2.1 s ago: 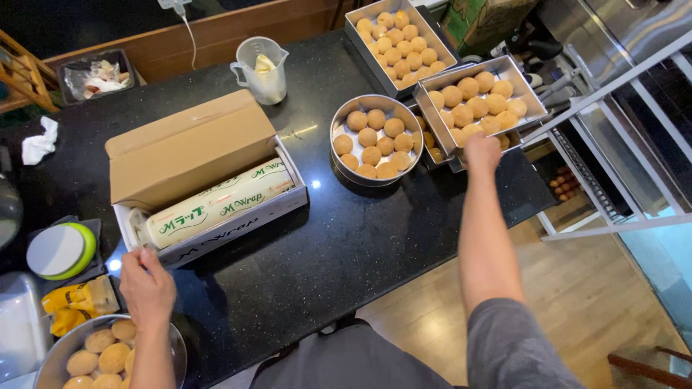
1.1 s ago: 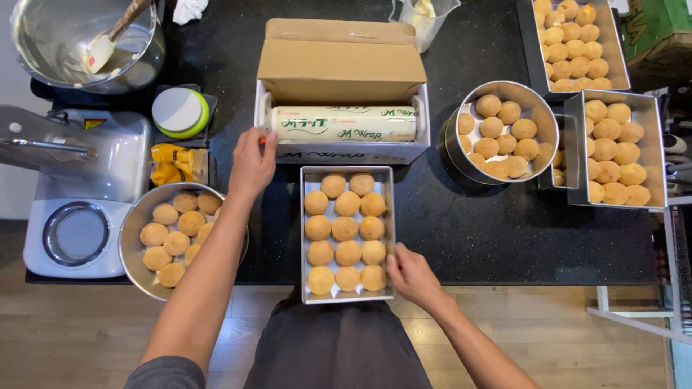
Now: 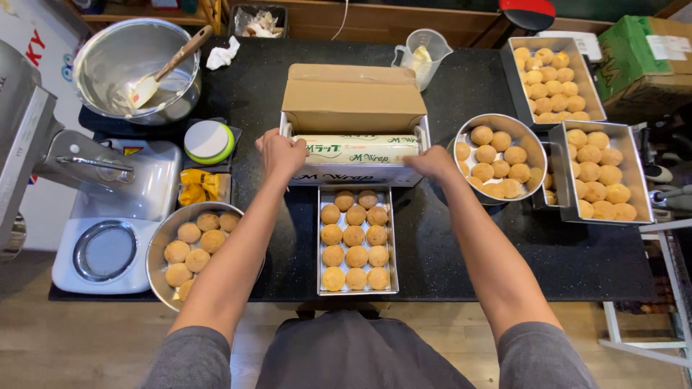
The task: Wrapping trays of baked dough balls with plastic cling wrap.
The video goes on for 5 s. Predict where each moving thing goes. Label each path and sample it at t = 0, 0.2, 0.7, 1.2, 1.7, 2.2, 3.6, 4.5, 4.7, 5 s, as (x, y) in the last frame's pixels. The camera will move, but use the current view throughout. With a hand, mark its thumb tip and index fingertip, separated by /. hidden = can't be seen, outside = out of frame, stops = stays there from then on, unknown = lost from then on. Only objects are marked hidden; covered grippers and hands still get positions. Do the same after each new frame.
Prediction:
sheet of clear cling wrap: (355, 160) (356, 148) (384, 73) (356, 263) (362, 240) (359, 241) (363, 240) (359, 252) stops
left hand: (304, 146)/(300, 151) (303, 127)/(299, 138) (257, 26)/(260, 47) (295, 342)/(293, 353) (317, 273)/(316, 285) (302, 228)/(307, 232) (320, 169)/(327, 177) (319, 223)/(319, 215) (314, 232)/(322, 226) (322, 221)/(322, 226)
right hand: (408, 161)/(423, 165) (410, 143)/(416, 149) (531, 24)/(530, 37) (430, 328)/(434, 336) (408, 280)/(408, 290) (423, 201)/(426, 198) (407, 179)/(404, 181) (396, 212)/(394, 209) (403, 217)/(397, 213) (405, 208)/(404, 218)

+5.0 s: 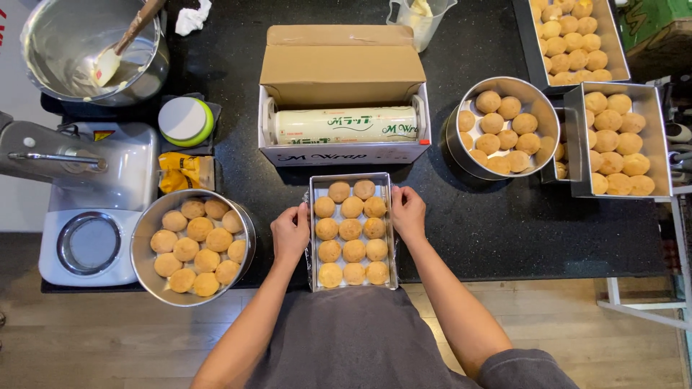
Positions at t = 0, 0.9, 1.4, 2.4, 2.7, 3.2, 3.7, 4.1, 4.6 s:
sheet of clear cling wrap: (353, 231) (340, 231) (353, 223) (351, 215) (353, 218) (351, 219) (353, 223) (352, 222) (352, 228)
left hand: (304, 205)/(305, 210) (294, 272)/(300, 273) (310, 271)/(311, 278) (305, 240)/(313, 245) (312, 240)/(311, 244) (310, 239)/(310, 240) (310, 208)/(317, 215) (302, 202)/(297, 187) (315, 252)/(312, 233)
right hand: (395, 187)/(395, 198) (386, 264)/(381, 267) (405, 266)/(399, 271) (403, 232)/(394, 238) (398, 231)/(393, 236) (395, 226)/(391, 235) (393, 196)/(385, 206) (394, 195)/(391, 189) (390, 244)/(393, 246)

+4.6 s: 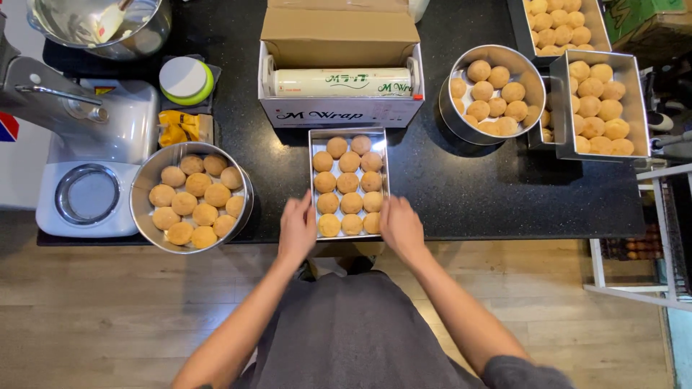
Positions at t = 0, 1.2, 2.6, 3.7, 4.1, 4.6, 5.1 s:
rectangular metal tray of dough balls: (349, 184) (161, 192) (188, 193) (417, 196) (367, 188) (357, 188) (357, 193)
rectangular metal tray of dough balls: (602, 105) (602, 105) (615, 94) hidden hidden hidden hidden
cardboard cling wrap dispenser box: (341, 67) (341, 67) (341, 67) (344, 64) (339, 59) (361, 62) (360, 64)
sheet of clear cling wrap: (349, 184) (182, 187) (162, 200) stops
left hand: (313, 208)/(310, 190) (138, 218)/(135, 204) (301, 154)/(289, 137) (285, 103)/(267, 95) (285, 100)/(269, 101) (306, 106)/(295, 107) (294, 98)/(289, 96)
right hand: (385, 201)/(387, 206) (218, 191)/(221, 177) (591, 142)/(564, 161) (428, 252)/(419, 252) (360, 240)/(352, 255) (395, 187)/(398, 183) (427, 102)/(441, 89)

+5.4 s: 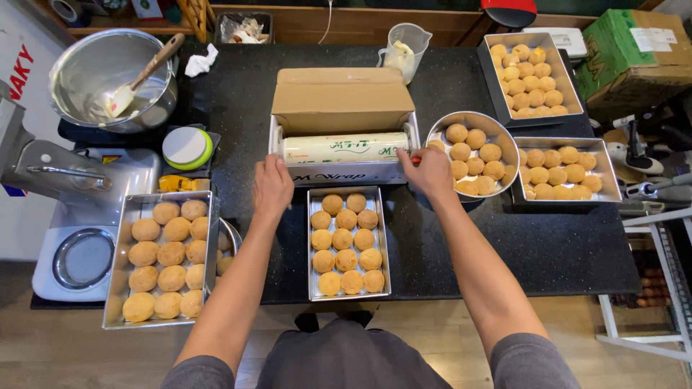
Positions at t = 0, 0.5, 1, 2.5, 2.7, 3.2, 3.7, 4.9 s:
rectangular metal tray of dough balls: (348, 243) (348, 243) (348, 243) (348, 243) (348, 243) (348, 243) (348, 243) (350, 263)
sheet of clear cling wrap: hidden (345, 163) (370, 93) (359, 242) (360, 243) (354, 233) (354, 241) (350, 261)
left hand: (283, 161)/(278, 162) (292, 156)/(287, 159) (248, 25)/(265, 38) (323, 181)/(318, 187) (426, 177)/(426, 165) (256, 174)/(255, 168) (317, 186)/(313, 194) (305, 217)/(308, 232)
right hand: (398, 152)/(412, 157) (405, 144)/(410, 152) (502, 32)/(499, 46) (423, 200)/(412, 201) (416, 184)/(411, 184) (403, 192)/(395, 194) (388, 189)/(389, 190) (380, 208)/(383, 219)

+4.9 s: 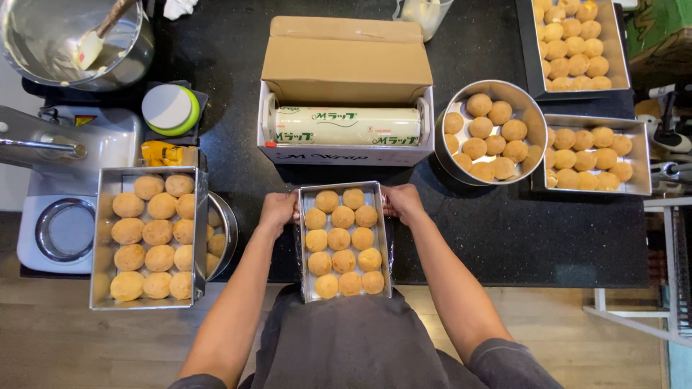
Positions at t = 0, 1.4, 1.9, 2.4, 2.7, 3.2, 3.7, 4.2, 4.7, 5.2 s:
rectangular metal tray of dough balls: (344, 241) (349, 235) (347, 237) (345, 234) (344, 232) (345, 231) (344, 218) (348, 217) stops
sheet of clear cling wrap: (344, 241) (349, 238) (347, 239) (345, 236) (344, 234) (345, 233) (344, 221) (349, 219) stops
left hand: (298, 190)/(301, 206) (299, 237)/(303, 211) (303, 268)/(303, 273) (300, 282)/(303, 271) (302, 286)/(305, 287) (297, 281)/(302, 283) (295, 272)/(301, 275) (306, 258)/(306, 262) (305, 229)/(307, 234) (306, 228)/(305, 229)
right hand: (379, 184)/(381, 196) (401, 221)/(386, 207) (396, 254)/(391, 260) (397, 278)/(390, 275) (397, 278)/(390, 280) (402, 275)/(390, 275) (395, 270)/(388, 273) (395, 256)/(391, 259) (394, 222)/(389, 225) (396, 217)/(389, 224)

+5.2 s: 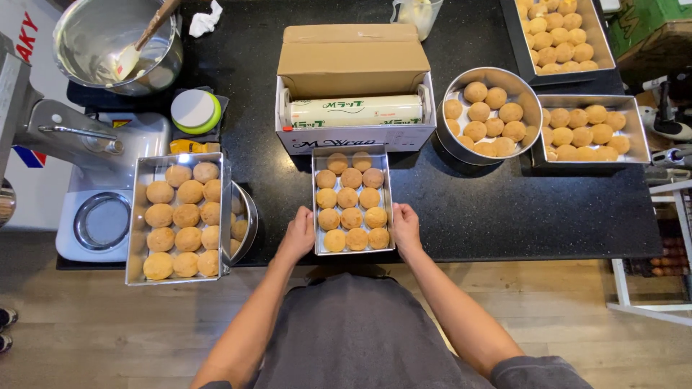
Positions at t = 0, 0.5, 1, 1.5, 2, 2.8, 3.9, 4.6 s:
rectangular metal tray of dough balls: (353, 200) (348, 205) (350, 204) (349, 205) (344, 211) (329, 219) (118, 215) (129, 222)
sheet of clear cling wrap: (353, 200) (348, 205) (350, 204) (349, 205) (344, 211) (329, 219) (118, 215) (129, 222)
left hand: (309, 214)/(308, 216) (303, 192)/(310, 200) (308, 189)/(309, 195) (315, 193)/(313, 173) (316, 254)/(312, 235) (297, 224)/(296, 220) (123, 269)/(139, 252) (230, 205)/(211, 193)
right hand: (395, 203)/(389, 210) (391, 185)/(381, 188) (390, 178)/(383, 185) (384, 182)/(382, 166) (385, 232)/(385, 218) (370, 206)/(372, 200) (113, 167)/(116, 160) (421, 133)/(423, 135)

